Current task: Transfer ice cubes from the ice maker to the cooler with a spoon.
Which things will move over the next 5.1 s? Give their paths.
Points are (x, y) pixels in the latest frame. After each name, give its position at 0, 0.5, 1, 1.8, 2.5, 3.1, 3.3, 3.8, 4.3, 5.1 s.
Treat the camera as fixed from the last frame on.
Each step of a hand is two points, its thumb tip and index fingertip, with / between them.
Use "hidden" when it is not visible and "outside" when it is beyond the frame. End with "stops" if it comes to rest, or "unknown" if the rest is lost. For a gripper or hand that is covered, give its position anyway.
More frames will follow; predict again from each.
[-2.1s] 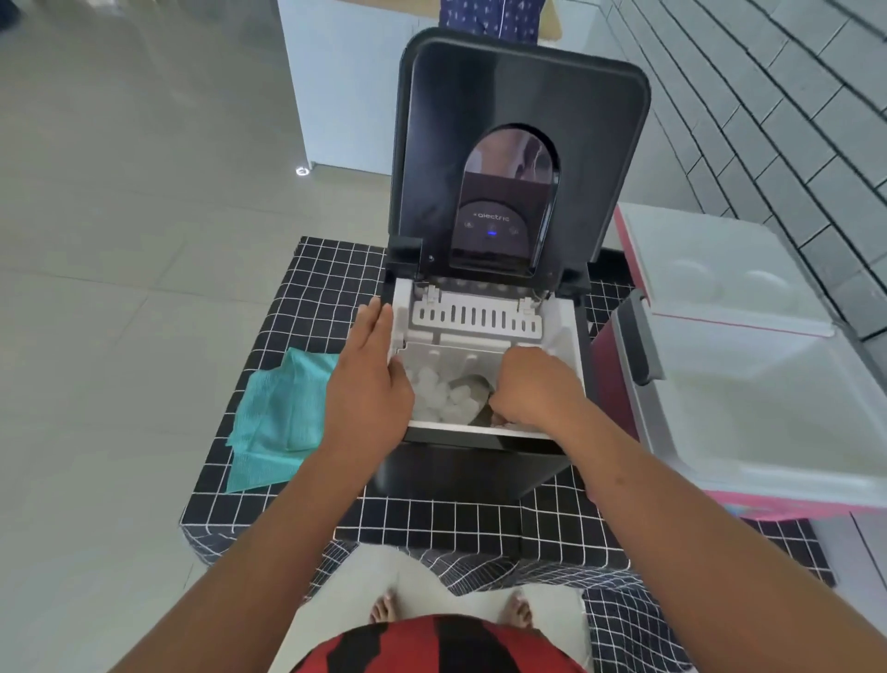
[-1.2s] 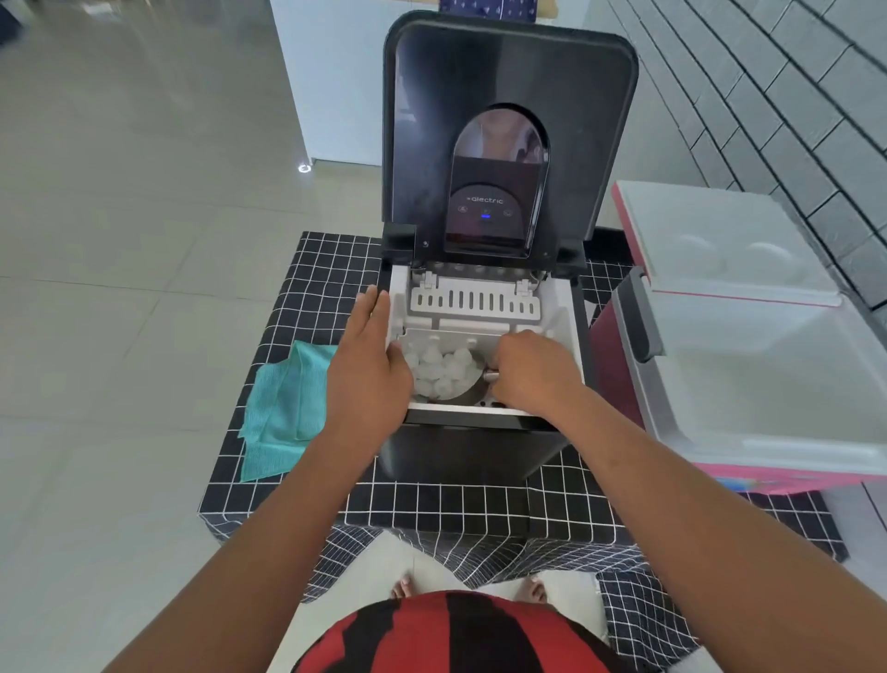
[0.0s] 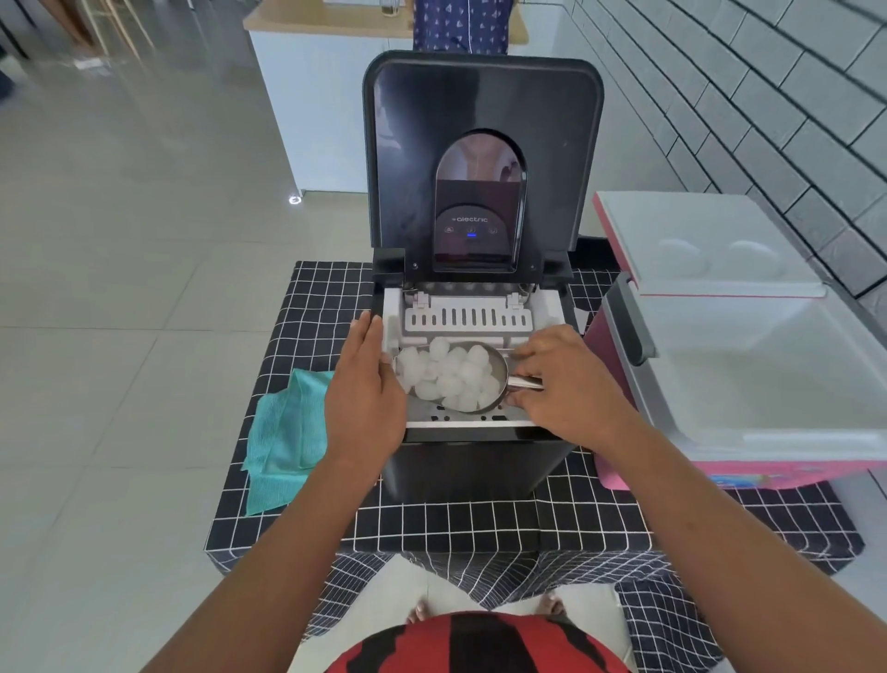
metal ice scoop: (466, 379) (511, 356) (641, 336) (760, 386) (758, 355) (581, 325) (548, 369) (527, 402) (448, 398) (451, 384)
bunch of ice cubes: (449, 375) (494, 352) (621, 331) (751, 388) hidden hidden hidden hidden (434, 392) (436, 386)
left hand: (378, 354)/(373, 313) (380, 354)/(375, 315) (512, 336)/(498, 292) (664, 363)/(647, 312) (677, 348)/(662, 311) (407, 363)/(389, 316) (385, 369)/(382, 313) (385, 366)/(381, 312) stops
right hand: (502, 396)/(504, 376) (543, 379)/(548, 348) (671, 369)/(697, 364) (792, 406)/(812, 413) (796, 379)/(801, 398) (651, 328)/(665, 331) (575, 330)/(579, 349) (511, 361)/(519, 367) (487, 410)/(502, 409) (493, 391)/(506, 394)

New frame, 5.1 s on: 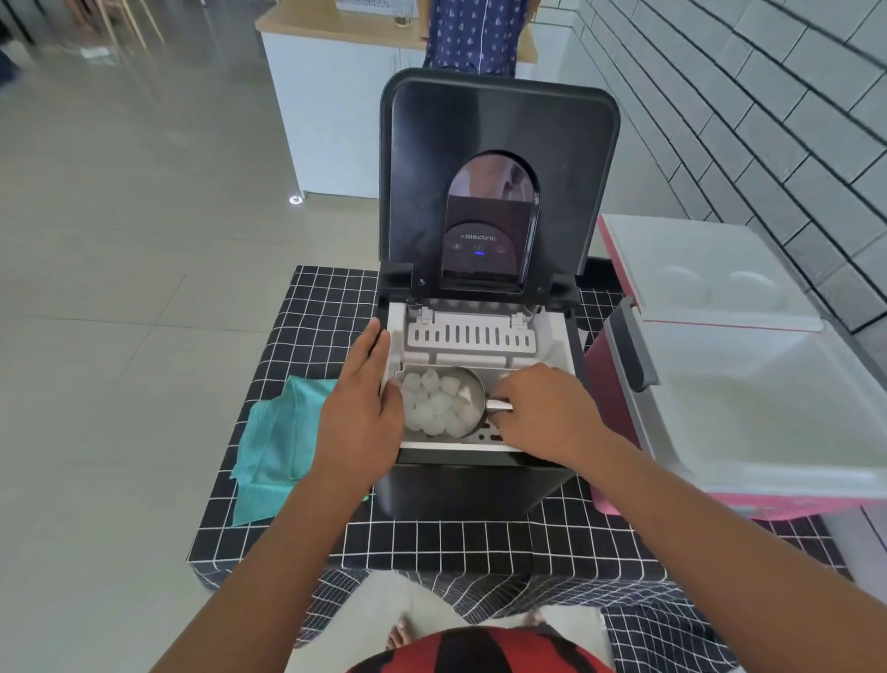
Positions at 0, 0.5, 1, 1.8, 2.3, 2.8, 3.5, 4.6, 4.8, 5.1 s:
metal ice scoop: (452, 402) (468, 390) (499, 378) (739, 393) (776, 425) (770, 402) (562, 355) (494, 418) (486, 406) (477, 425)
bunch of ice cubes: (437, 404) (449, 392) (478, 377) (726, 390) (766, 426) hidden hidden hidden hidden hidden
left hand: (388, 377)/(384, 328) (383, 372)/(385, 331) (384, 375)/(389, 332) (658, 366)/(657, 331) (669, 402)/(656, 350) (676, 397)/(663, 344) (408, 365)/(378, 311) (392, 379)/(387, 318) stops
right hand: (494, 412)/(508, 416) (504, 408)/(505, 384) (534, 401)/(528, 383) (778, 427)/(783, 433) (816, 439)/(828, 449) (821, 432)/(833, 450) (619, 356)/(622, 362) (523, 399)/(543, 384) (518, 384)/(524, 381) (502, 412)/(528, 415)

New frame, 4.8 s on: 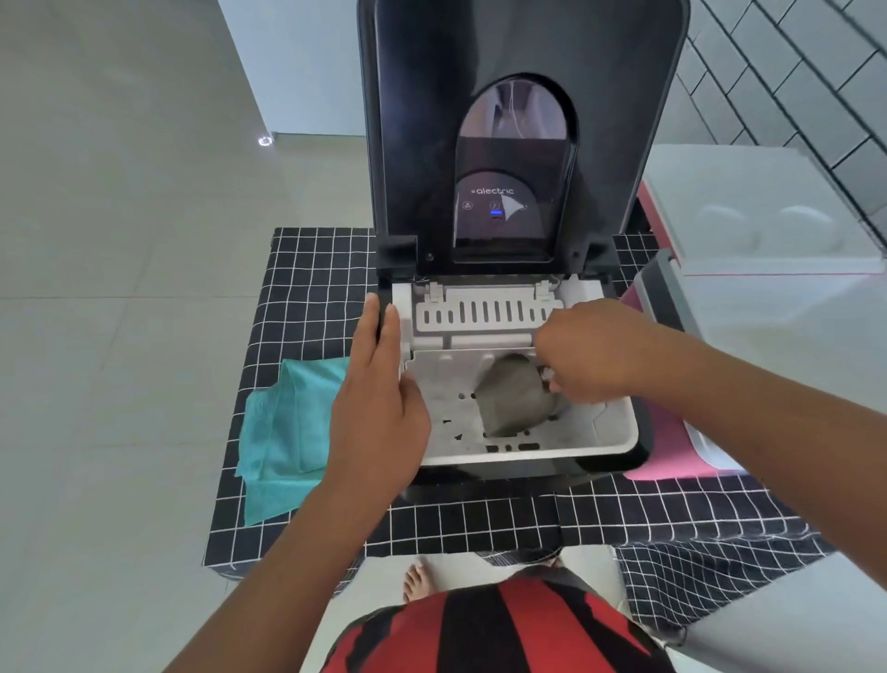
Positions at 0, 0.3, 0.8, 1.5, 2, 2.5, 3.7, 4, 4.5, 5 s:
metal ice scoop: (514, 395) (505, 418) (503, 418) (476, 405) (464, 403) (485, 380) (739, 361) (866, 359) (841, 381) (841, 353)
bunch of ice cubes: hidden hidden hidden (452, 395) (448, 410) (460, 383) (721, 358) (854, 355) (831, 384) hidden
right hand: (551, 369)/(557, 365) (534, 402)/(562, 402) (528, 401)/(555, 410) (516, 401)/(537, 417) (513, 414)/(526, 409) (549, 389)/(549, 390) (779, 400)/(797, 383) outside (886, 401)/outside outside

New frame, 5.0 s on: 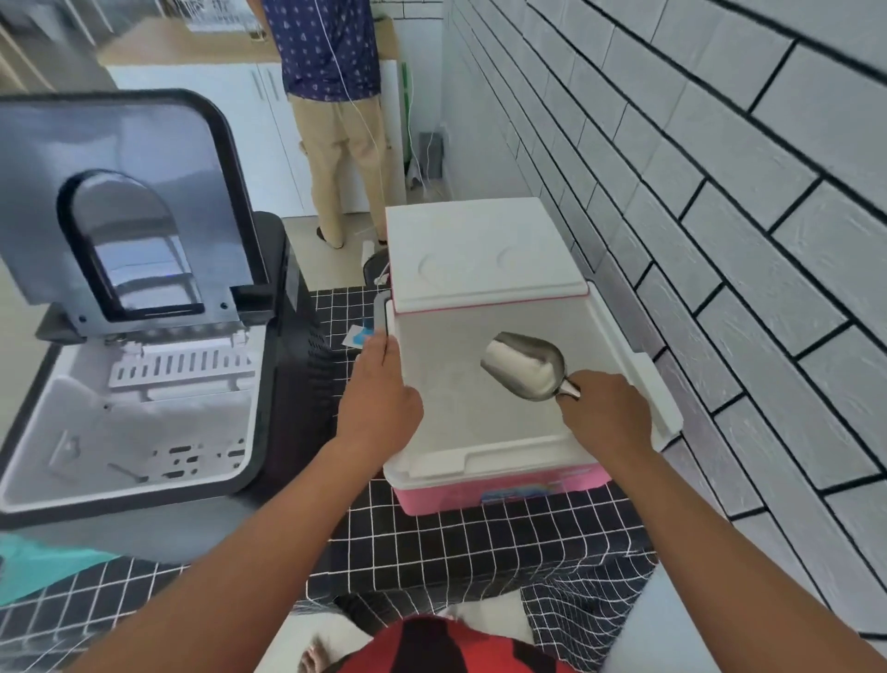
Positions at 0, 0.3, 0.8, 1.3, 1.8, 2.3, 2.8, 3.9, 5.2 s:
metal ice scoop: (528, 368) (410, 332) (167, 397) (131, 448) (147, 458) (161, 427) (137, 464) (185, 447) (129, 408)
left hand: (404, 382)/(391, 330) (276, 355)/(272, 313) (53, 434)/(38, 368) (61, 434)/(44, 369) (42, 427)/(33, 364) (45, 427)/(33, 366) (39, 424)/(28, 364) (52, 430)/(37, 368) (17, 419)/(34, 370)
right hand: (571, 396)/(576, 413) (455, 362)/(473, 383) (216, 376)/(206, 390) (161, 424)/(163, 429) (199, 432)/(174, 436) (186, 409)/(218, 419) (169, 442)/(195, 453) (206, 437)/(227, 436) (183, 412)/(178, 425)

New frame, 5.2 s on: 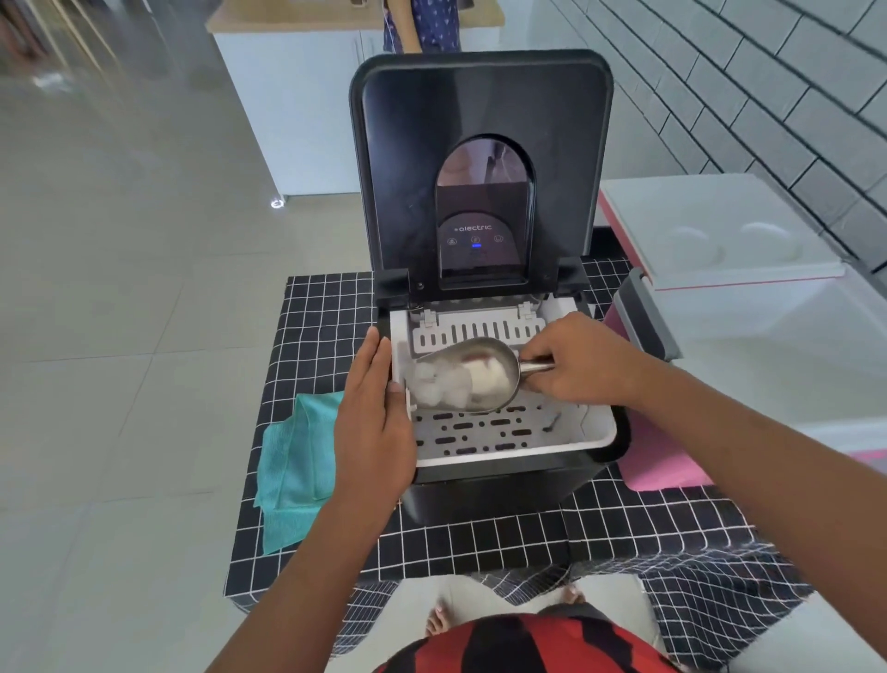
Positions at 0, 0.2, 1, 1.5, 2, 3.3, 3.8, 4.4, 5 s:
metal ice scoop: (473, 375) (476, 362) (740, 329) (874, 365) (866, 325) (507, 399) (491, 404) (474, 409) (456, 408)
bunch of ice cubes: (446, 382) (456, 368) (709, 335) (843, 370) hidden hidden hidden hidden hidden
left hand: (391, 381)/(386, 335) (389, 383)/(385, 334) (585, 331)/(575, 277) (690, 373)/(666, 310) (703, 357)/(686, 311) (404, 369)/(379, 315) stops
right hand: (525, 381)/(535, 392) (526, 378)/(537, 383) (773, 360)/(773, 346) outside outside (533, 387)/(548, 398) (519, 400)/(546, 414) (503, 407)/(526, 419) (493, 409)/(511, 404)

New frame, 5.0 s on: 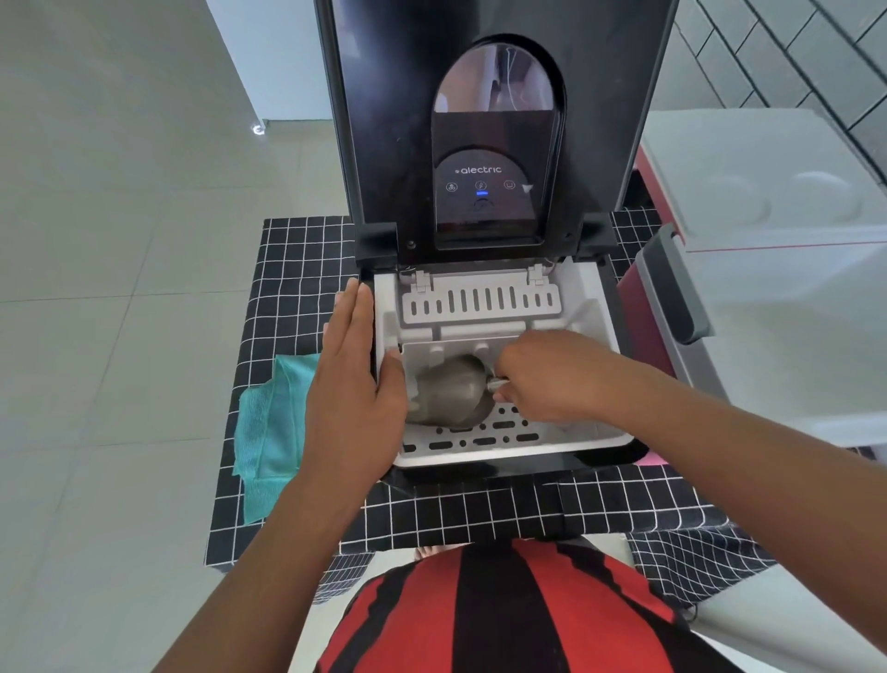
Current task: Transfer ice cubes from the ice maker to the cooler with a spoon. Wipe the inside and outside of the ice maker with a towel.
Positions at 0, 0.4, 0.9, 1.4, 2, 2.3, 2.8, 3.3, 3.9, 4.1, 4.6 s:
metal ice scoop: (452, 391) (453, 395) (477, 372) (514, 335) (723, 301) outside outside (735, 394) (797, 403) hidden hidden
bunch of ice cubes: hidden hidden (485, 371) (528, 338) (727, 307) outside hidden hidden hidden hidden hidden
left hand: (388, 348)/(360, 278) (388, 342)/(361, 280) (377, 343)/(362, 289) (389, 350)/(367, 286) (576, 329)/(566, 266) (770, 324)/(749, 266) (718, 347)/(712, 274) (712, 339)/(702, 269) (703, 314)/(736, 278) (477, 327)/(496, 286) (128, 441)/(149, 415)
right hand: (493, 391)/(516, 388) (502, 390)/(499, 381) (550, 369)/(522, 362) (586, 351)/(574, 340) (775, 339)/(789, 332) outside outside (788, 404)/(759, 388) (775, 323)/(755, 308) (667, 301)/(645, 273) (228, 371)/(209, 339)

